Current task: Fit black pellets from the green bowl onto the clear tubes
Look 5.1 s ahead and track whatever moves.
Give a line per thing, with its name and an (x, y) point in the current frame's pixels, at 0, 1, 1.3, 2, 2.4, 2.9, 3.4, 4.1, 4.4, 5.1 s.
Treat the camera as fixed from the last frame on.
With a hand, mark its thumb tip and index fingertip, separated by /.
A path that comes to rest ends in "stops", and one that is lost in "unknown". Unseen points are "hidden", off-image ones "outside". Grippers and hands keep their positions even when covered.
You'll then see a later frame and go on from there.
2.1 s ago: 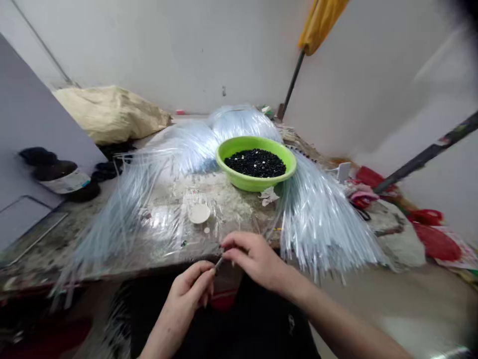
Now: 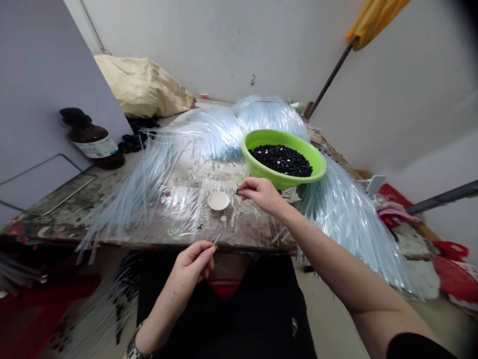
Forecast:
clear plastic tube: (216, 241) (214, 245) (214, 245) (207, 237) (209, 235) (220, 238) (219, 240) (221, 246) (223, 246) (229, 247)
small black pellet: (236, 191) hidden hidden (222, 194) (221, 216) (224, 231) (224, 234) (226, 245) (227, 243) (233, 243)
left hand: (218, 248)/(216, 251) (214, 251)/(214, 256) (214, 252)/(214, 257) (208, 241)/(209, 245) (207, 239)/(212, 239) (216, 245)/(221, 245) (216, 248)/(222, 249) (220, 252)/(225, 256) (223, 250)/(226, 262) (229, 249)/(231, 261)
right hand: (239, 193)/(239, 194) (230, 198)/(227, 201) (226, 200)/(226, 204) (225, 193)/(223, 197) (225, 215)/(225, 218) (227, 231)/(227, 235) (228, 234)/(227, 240) (233, 242)/(230, 250) (232, 242)/(230, 248) (237, 242)/(237, 248)

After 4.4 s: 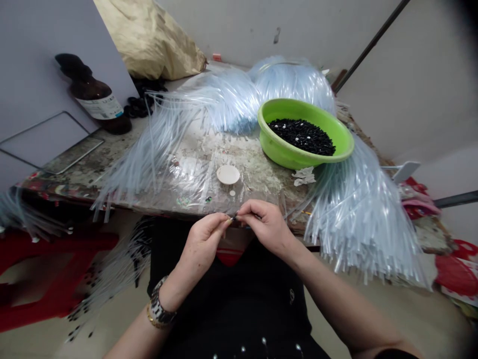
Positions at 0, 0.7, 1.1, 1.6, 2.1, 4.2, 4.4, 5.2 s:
clear plastic tube: (232, 217) (238, 219) (236, 223) (241, 216) (242, 219) (365, 151) hidden hidden
small black pellet: (235, 215) (242, 216) (239, 224) (247, 213) (247, 218) (367, 131) hidden hidden
left hand: (230, 222)/(233, 233) (237, 221)/(238, 233) (236, 221)/(237, 233) (240, 220)/(237, 234) (242, 223)/(240, 235) unknown
right hand: (240, 215)/(238, 221) (246, 215)/(246, 221) (240, 231)/(238, 239) (253, 216)/(251, 214) (249, 219)/(250, 226) (364, 134)/(365, 133) (356, 136)/(352, 134) (302, 180)/(306, 175)

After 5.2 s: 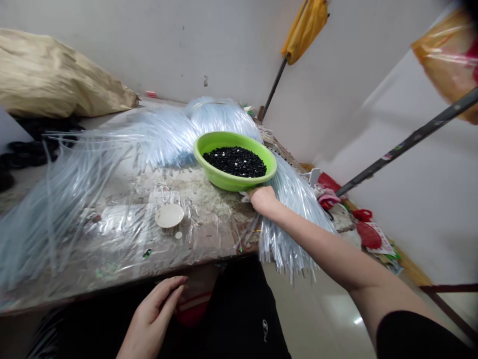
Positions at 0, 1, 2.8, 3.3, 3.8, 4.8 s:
left hand: (183, 288)/(186, 281) (39, 216)/(30, 215) unknown

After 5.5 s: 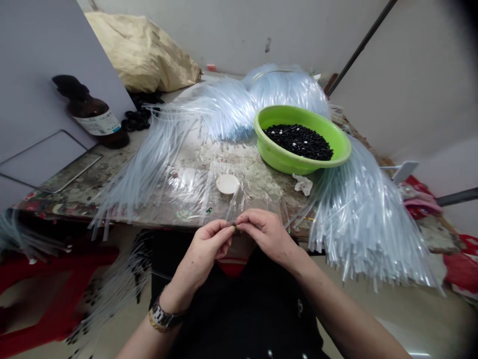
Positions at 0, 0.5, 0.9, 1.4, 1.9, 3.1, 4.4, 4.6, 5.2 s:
clear plastic tube: (229, 211) (225, 209) (222, 207) (225, 207) (224, 207) (227, 207) (226, 203) (223, 200) (218, 204)
small black pellet: (235, 225) (232, 226) (232, 224) (234, 224) (233, 224) (233, 218) (231, 217) (231, 214) (235, 185)
left hand: (236, 229)/(233, 234) (234, 227)/(230, 237) (232, 226)/(229, 234) (234, 226)/(233, 234) (231, 226)/(229, 232) (232, 222)/(230, 227) (231, 217)/(229, 226) (228, 214)/(229, 224) (219, 217)/(219, 220)
right hand: (238, 225)/(235, 230) (235, 225)/(234, 231) (236, 225)/(234, 229) (238, 225)/(237, 229) (238, 225)/(234, 227) (236, 220)/(234, 222) (235, 219)/(231, 223) (236, 214)/(232, 218) (239, 182)/(237, 186)

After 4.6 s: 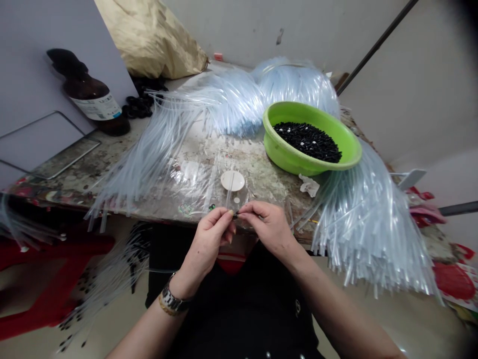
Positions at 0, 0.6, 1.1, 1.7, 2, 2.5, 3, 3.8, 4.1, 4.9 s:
clear plastic tube: (229, 197) (223, 201) (220, 202) (219, 199) (221, 200) (231, 210) (233, 213) (234, 215) (236, 218) (238, 222)
small black pellet: (237, 212) (241, 182) (238, 181) (233, 180) (239, 187) (245, 203) (246, 208) (246, 210) (245, 216) (247, 219)
left hand: (234, 213)/(233, 223) (223, 215)/(224, 218) (222, 215)/(221, 219) (217, 212)/(219, 208) (219, 212)/(221, 208) (226, 219)/(229, 215) (228, 222)/(231, 219) (231, 224)/(233, 221) (234, 225)/(238, 221) (236, 228)/(239, 225)
right hand: (242, 213)/(237, 217) (245, 179)/(242, 183) (244, 178)/(242, 182) (238, 177)/(234, 181) (243, 184)/(240, 187) (250, 200)/(248, 204) (250, 205)/(248, 208) (251, 207)/(248, 210) (251, 211)/(248, 217) (254, 215)/(250, 222)

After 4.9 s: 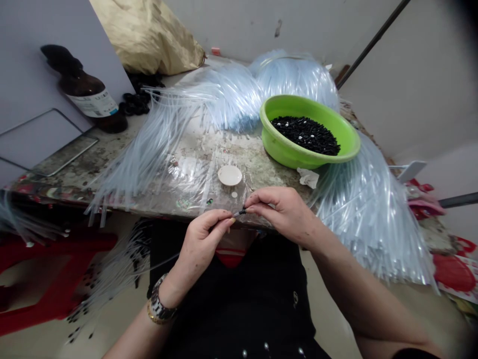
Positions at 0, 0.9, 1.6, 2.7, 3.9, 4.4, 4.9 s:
clear plastic tube: (234, 214) (237, 217) (239, 224) (243, 227) (252, 232) (259, 231) (264, 222)
small black pellet: (242, 211) (245, 215) (247, 221) (248, 225) (257, 231) (265, 228) (272, 216)
left hand: (232, 220)/(235, 218) (233, 223)/(239, 222) (236, 227)/(241, 225) (242, 233)/(248, 238) (253, 238)/(255, 246) (258, 235)/(262, 235) (262, 228)/(263, 229)
right hand: (249, 208)/(245, 214) (252, 213)/(250, 219) (252, 219)/(251, 226) (251, 222)/(249, 228) (263, 233)/(261, 240) (270, 226)/(269, 231) (282, 214)/(276, 210)

